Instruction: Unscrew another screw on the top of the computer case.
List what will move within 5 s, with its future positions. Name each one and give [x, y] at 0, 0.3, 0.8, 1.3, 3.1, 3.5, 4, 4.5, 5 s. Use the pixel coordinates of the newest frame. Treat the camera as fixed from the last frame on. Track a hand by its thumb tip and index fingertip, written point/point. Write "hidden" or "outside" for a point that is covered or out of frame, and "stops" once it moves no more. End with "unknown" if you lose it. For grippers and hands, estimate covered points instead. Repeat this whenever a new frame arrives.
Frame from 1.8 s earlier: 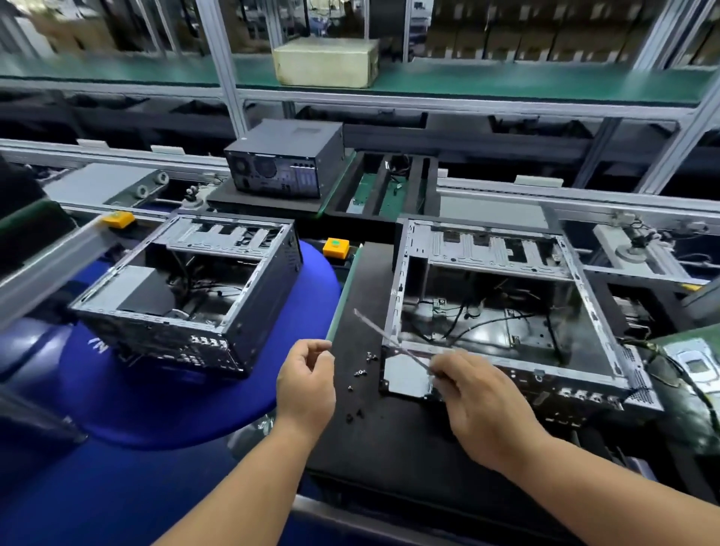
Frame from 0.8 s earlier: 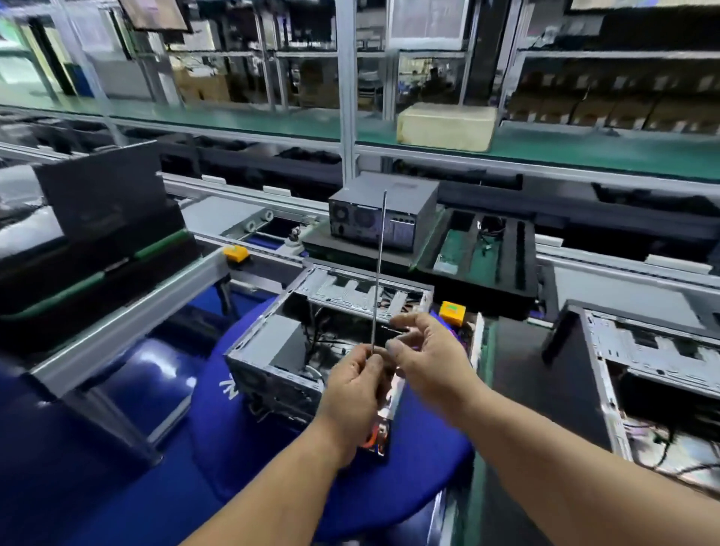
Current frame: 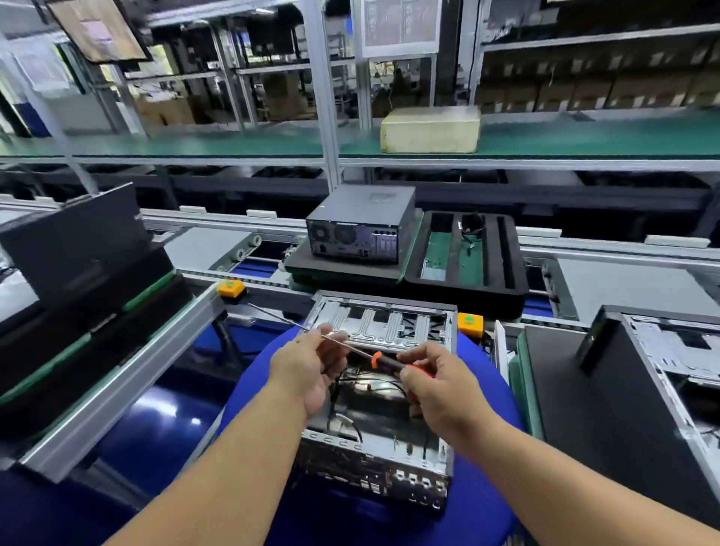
long screwdriver with orange and black handle: [349, 348] [363, 319] [369, 257] [398, 247] [404, 253] [403, 252] [406, 249] [401, 248] [400, 249]
left hand: [319, 330]/[334, 329] [295, 326]/[305, 329] [346, 323]/[348, 324] [397, 310]/[397, 316] [400, 318]/[404, 324] [403, 318]/[405, 325] [409, 321]/[404, 324] [404, 318]/[401, 324] [397, 313]/[397, 320]
right hand: [403, 370]/[399, 363] [422, 309]/[417, 304] [363, 200]/[365, 201] [373, 189]/[381, 187] [377, 207]/[390, 212] [370, 200]/[385, 215] [381, 202]/[394, 215] [378, 206]/[379, 213] [376, 197]/[391, 206]

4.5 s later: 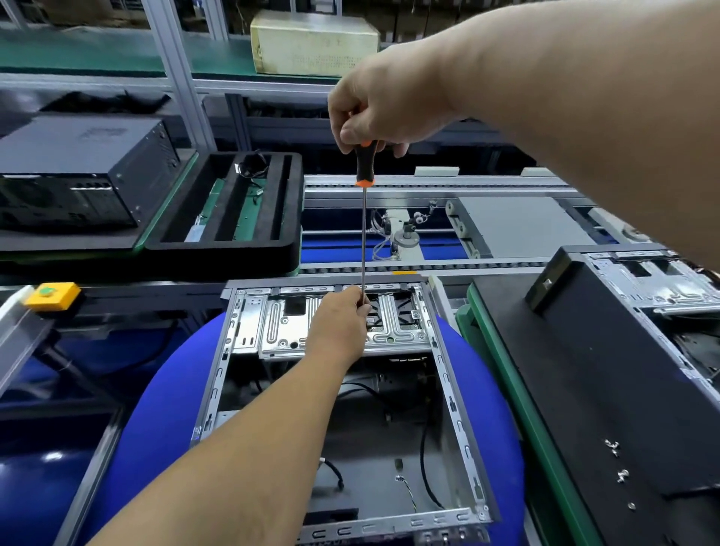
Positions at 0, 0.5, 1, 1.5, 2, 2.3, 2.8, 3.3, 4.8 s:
long screwdriver with orange and black handle: [364, 209] [360, 211] [349, 217] [354, 212] stops
left hand: [363, 302]/[362, 311] [354, 298]/[354, 306] [350, 293]/[354, 302] [345, 308]/[356, 304] [355, 324]/[348, 298] [355, 323]/[349, 298] [355, 324]/[349, 301] [356, 325]/[351, 302] [351, 323]/[343, 299]
right hand: [341, 140]/[349, 153] [332, 124]/[355, 140] unknown

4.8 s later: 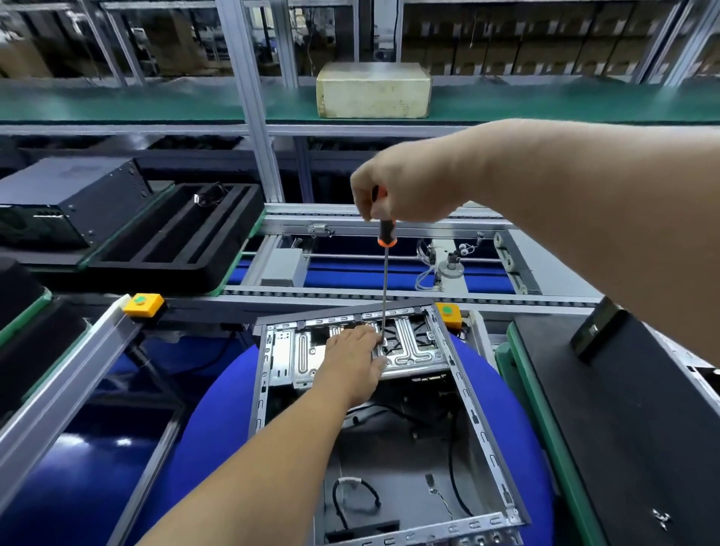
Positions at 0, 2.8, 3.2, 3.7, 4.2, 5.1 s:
left hand: [384, 353]/[379, 330] [368, 217]/[381, 214] [381, 222]/[389, 230] [399, 226]/[389, 235] [382, 228]/[393, 231] [375, 330]/[355, 307]
right hand: [377, 210]/[371, 223] [368, 188]/[359, 187] [375, 203]/[361, 194] [360, 196]/[372, 186] [369, 204]/[368, 200] [389, 198]/[378, 202]

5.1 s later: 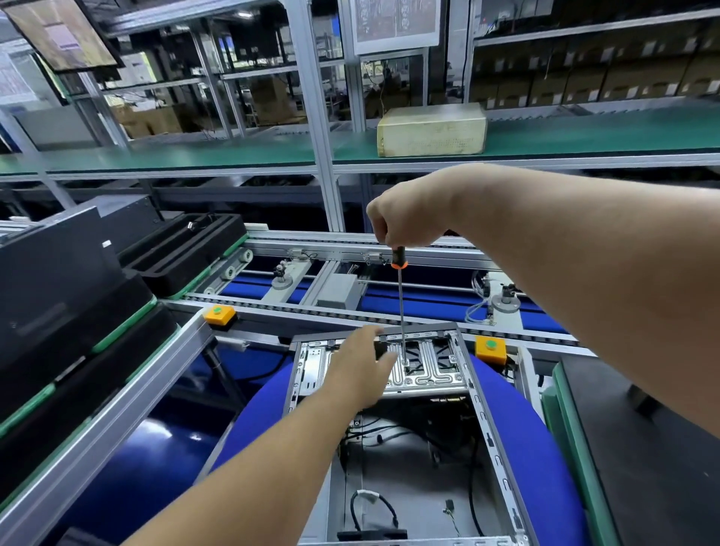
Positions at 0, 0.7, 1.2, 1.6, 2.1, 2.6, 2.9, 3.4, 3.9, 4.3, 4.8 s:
left hand: [394, 349]/[380, 327] [360, 426]/[349, 383] stops
right hand: [400, 230]/[393, 233] [379, 231]/[368, 240] [375, 231]/[378, 233] [382, 244]/[368, 243] [377, 228]/[375, 225] [380, 234]/[383, 230] [390, 227]/[401, 230] [383, 241]/[376, 243] [382, 230]/[401, 235] [384, 244]/[367, 248] [397, 238]/[402, 239]

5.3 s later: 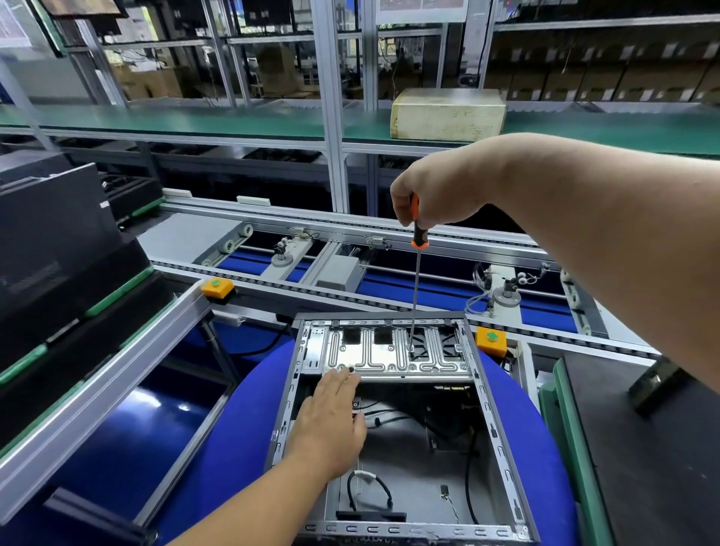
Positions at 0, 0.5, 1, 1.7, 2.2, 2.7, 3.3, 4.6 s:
long screwdriver with orange and black handle: [419, 265] [425, 264] [418, 266] [416, 266] [422, 265] [418, 268] [413, 270] [433, 284]
left hand: [361, 410]/[354, 366] [361, 410]/[354, 367] [360, 410]/[353, 366] [360, 410]/[353, 367] [359, 409]/[353, 366] [360, 409]/[353, 367] [362, 409]/[354, 367] [423, 323]/[418, 315]
right hand: [423, 219]/[407, 224] [401, 200]/[426, 202] [419, 220]/[401, 212] [419, 213]/[404, 217] [393, 209]/[418, 196] [420, 225]/[405, 221] [409, 227]/[402, 219] [434, 238]/[427, 230]

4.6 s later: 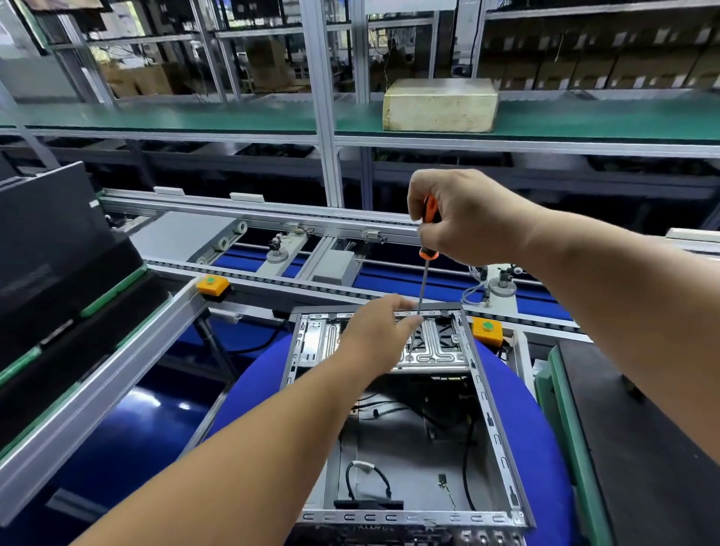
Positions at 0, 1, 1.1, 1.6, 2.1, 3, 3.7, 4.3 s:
long screwdriver with orange and black handle: [425, 274] [420, 266] [416, 267] [404, 265] [411, 263] stops
left hand: [417, 314]/[413, 306] [428, 271]/[423, 271] [428, 245]/[423, 259] [425, 227]/[403, 261] [413, 232]/[417, 247] [422, 231]/[422, 250] [434, 245]/[415, 250] [347, 376]/[346, 382]
right hand: [426, 227]/[418, 219] [402, 195]/[420, 206] [401, 194]/[417, 206] [387, 213]/[388, 220] [380, 199]/[398, 204] [408, 201]/[426, 218] [406, 215]/[401, 221] [402, 211]/[400, 216]

